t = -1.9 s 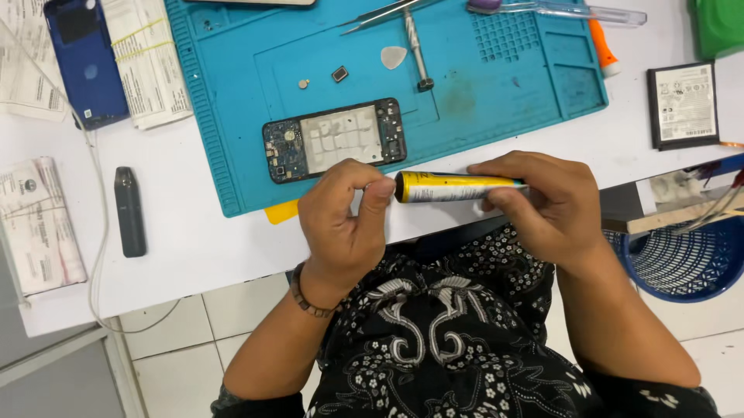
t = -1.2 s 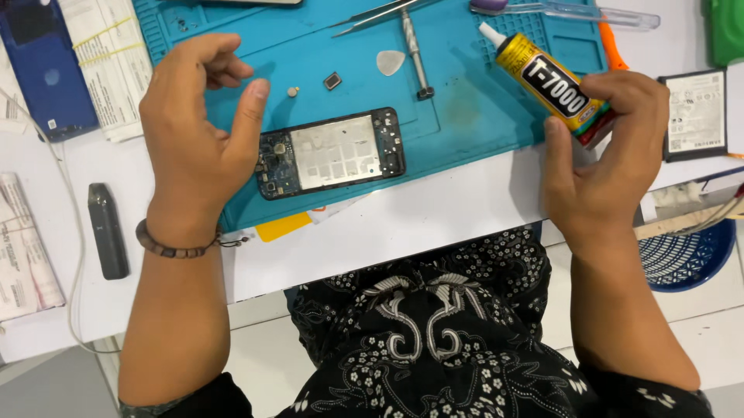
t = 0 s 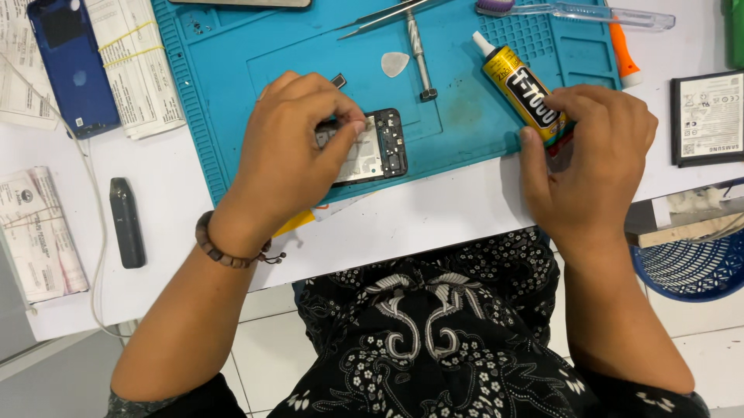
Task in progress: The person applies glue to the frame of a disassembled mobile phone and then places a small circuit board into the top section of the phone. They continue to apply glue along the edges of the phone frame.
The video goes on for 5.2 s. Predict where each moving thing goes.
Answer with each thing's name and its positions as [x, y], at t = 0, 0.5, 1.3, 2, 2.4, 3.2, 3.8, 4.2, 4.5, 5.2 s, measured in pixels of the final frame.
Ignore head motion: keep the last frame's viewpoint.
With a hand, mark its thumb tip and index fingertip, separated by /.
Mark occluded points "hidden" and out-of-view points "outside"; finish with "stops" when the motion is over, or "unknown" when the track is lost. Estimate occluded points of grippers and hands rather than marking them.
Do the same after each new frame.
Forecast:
small round silver vibration motor: [367, 123] [380, 118] [383, 118] [382, 118] [383, 117] [381, 129] [373, 126] [386, 113] [386, 115] hidden
left hand: [355, 122]/[360, 130] [371, 115]/[375, 129] [375, 116]/[370, 132] [373, 116]/[373, 129] [374, 113]/[367, 128] [375, 122]/[365, 135] [370, 120]/[358, 131] [381, 113]/[381, 116] [379, 114]/[377, 121] [383, 111]/[382, 113]
right hand: [530, 124]/[554, 99] [531, 126]/[554, 103] [528, 127]/[551, 105] [528, 126]/[549, 104] [530, 126]/[548, 104] [545, 129]/[568, 105] [547, 131]/[571, 107] [531, 125]/[553, 99] stops

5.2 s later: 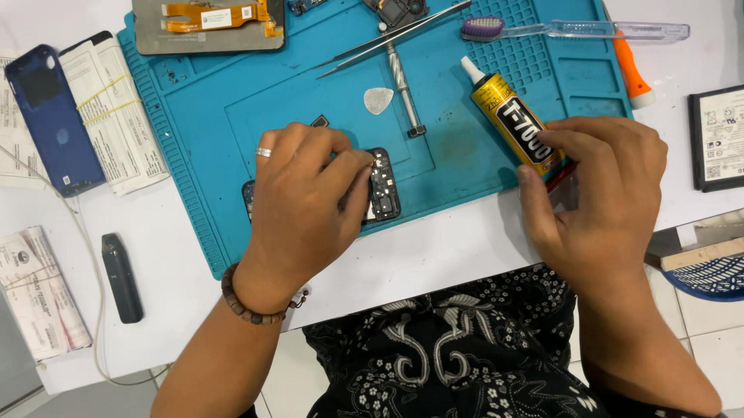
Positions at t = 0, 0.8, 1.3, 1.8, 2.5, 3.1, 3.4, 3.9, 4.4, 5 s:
left hand: [366, 161]/[365, 163] [367, 154]/[352, 176] [356, 157]/[355, 160] [355, 185]/[342, 176] [331, 175]/[331, 195] [320, 177]/[331, 196] [330, 174]/[330, 199] [345, 176]/[339, 193] [373, 181]/[372, 167] [377, 182]/[371, 170]
right hand: [527, 163]/[547, 137] [523, 162]/[546, 138] [525, 161]/[547, 136] [390, 183]/[378, 154] [386, 186]/[370, 176] [383, 193]/[367, 187] [385, 190]/[369, 184] [414, 213]/[413, 200] [408, 205]/[399, 185] [428, 205]/[416, 195]

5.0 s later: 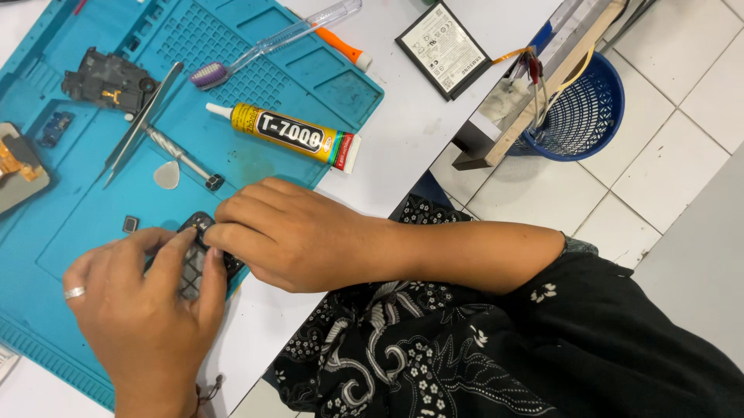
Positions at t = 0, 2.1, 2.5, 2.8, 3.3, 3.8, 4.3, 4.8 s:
left hand: [205, 243]/[195, 237] [244, 324]/[227, 320] [248, 323]/[231, 320] [250, 319]/[228, 320] [248, 328]/[231, 322] [185, 374]/[159, 367] [165, 373]/[143, 366] [167, 364]/[148, 359]

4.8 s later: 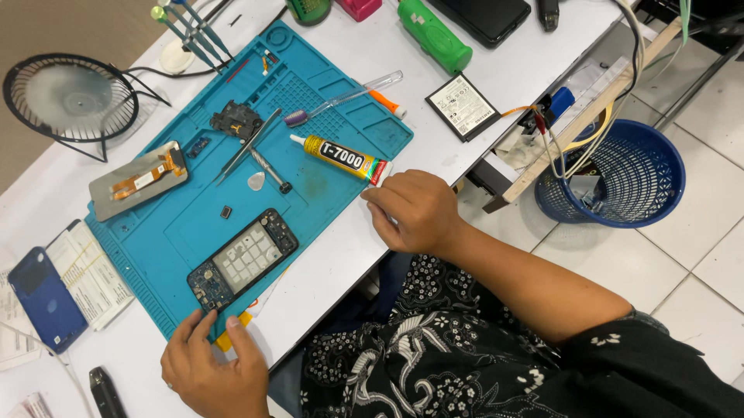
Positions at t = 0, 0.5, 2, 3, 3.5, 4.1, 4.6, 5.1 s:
black disassembled phone frame: [243, 260] [243, 260] [168, 240] [153, 242] [191, 275] [192, 270] [196, 269] [188, 265]
small round silver vibration motor: [264, 221] [264, 221] hidden [215, 200] [191, 238] [180, 236] [182, 237] [174, 236]
small rectangular phone speaker: [226, 211] [226, 211] [226, 211] [226, 211] [226, 211] [211, 209] [197, 206] [188, 209]
left hand: [227, 318]/[215, 313] [226, 319]/[210, 312] [114, 244]/[107, 231] [85, 260]/[78, 240] [179, 257]/[175, 240] [170, 254]/[159, 222] [174, 255]/[158, 222] [168, 254]/[144, 214]
right hand: [374, 199]/[366, 195] [371, 200]/[363, 197] [198, 217]/[200, 213] [203, 205]/[178, 187] [195, 190]/[175, 171] [213, 206]/[218, 205] [198, 201]/[193, 203] [193, 206]/[179, 204]

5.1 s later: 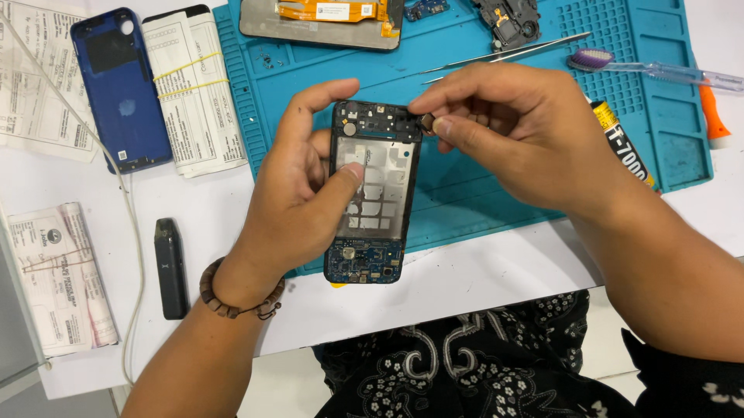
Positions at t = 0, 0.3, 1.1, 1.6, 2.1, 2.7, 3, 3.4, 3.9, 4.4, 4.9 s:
black disassembled phone frame: [373, 192] [375, 193] [377, 191] [360, 181] [358, 189] [360, 195] [361, 192] [359, 197] [363, 190] [364, 205] [365, 206]
small round silver vibration motor: [350, 129] [349, 130] [349, 132] [329, 123] [333, 130] [334, 133] [336, 131] [333, 134] [341, 132] [352, 138] [354, 142]
small rectangular phone speaker: [427, 121] [427, 120] [436, 113] [460, 100] [420, 151] [426, 154] stops
small blue circuit board: [425, 8] [425, 8] [425, 8] [425, 8] [425, 8] [425, 8] [425, 8] [421, 0] [392, 86] [397, 101] [392, 111]
left hand: [360, 165]/[355, 87] [364, 165]/[356, 91] [368, 168]/[356, 97] [352, 150]/[333, 94] [356, 150]/[337, 104] [355, 156]/[340, 107] [350, 158]/[342, 108] [348, 162]/[338, 112] [352, 157]/[344, 98] [364, 162]/[363, 108] [366, 167]/[363, 105]
right hand: [436, 121]/[417, 106] [430, 136]/[420, 101] [430, 127]/[439, 96] [435, 114]/[476, 92] [418, 164]/[434, 145] [436, 113]/[448, 92] [454, 18]/outside outside [412, 79]/[413, 92] [423, 98]/[415, 102] [418, 107]/[406, 107]

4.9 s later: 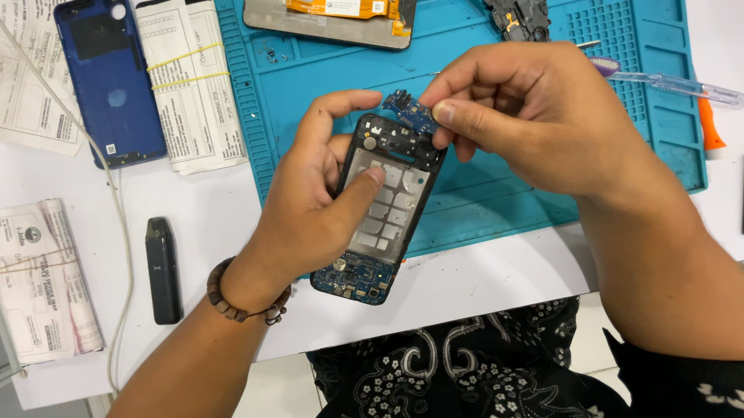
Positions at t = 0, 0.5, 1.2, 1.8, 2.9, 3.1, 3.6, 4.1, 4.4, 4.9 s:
black disassembled phone frame: [379, 209] [381, 211] [372, 215] [364, 213] [390, 224] [393, 222] [393, 218] stops
small round silver vibration motor: [370, 143] [375, 154] hidden hidden [368, 159] [369, 160] [364, 156] stops
small blue circuit board: [412, 113] [403, 145] [375, 122] [357, 108] [386, 127] [387, 127] [379, 139] [383, 143] stops
left hand: [381, 169]/[379, 105] [396, 163]/[401, 118] [348, 124]/[366, 114] [332, 113]/[343, 111] [351, 134]/[387, 127] [351, 135]/[389, 127] [346, 136]/[380, 120] [355, 139]/[382, 122] [357, 138]/[383, 123] [350, 138]/[386, 120]
right hand: [438, 110]/[424, 109] [428, 131]/[416, 129] [448, 96]/[433, 95] [438, 140]/[430, 127] [425, 112]/[428, 119] [424, 110]/[428, 119] [410, 120]/[417, 129] [414, 122]/[417, 137] [413, 126]/[417, 137] [420, 119]/[422, 117]

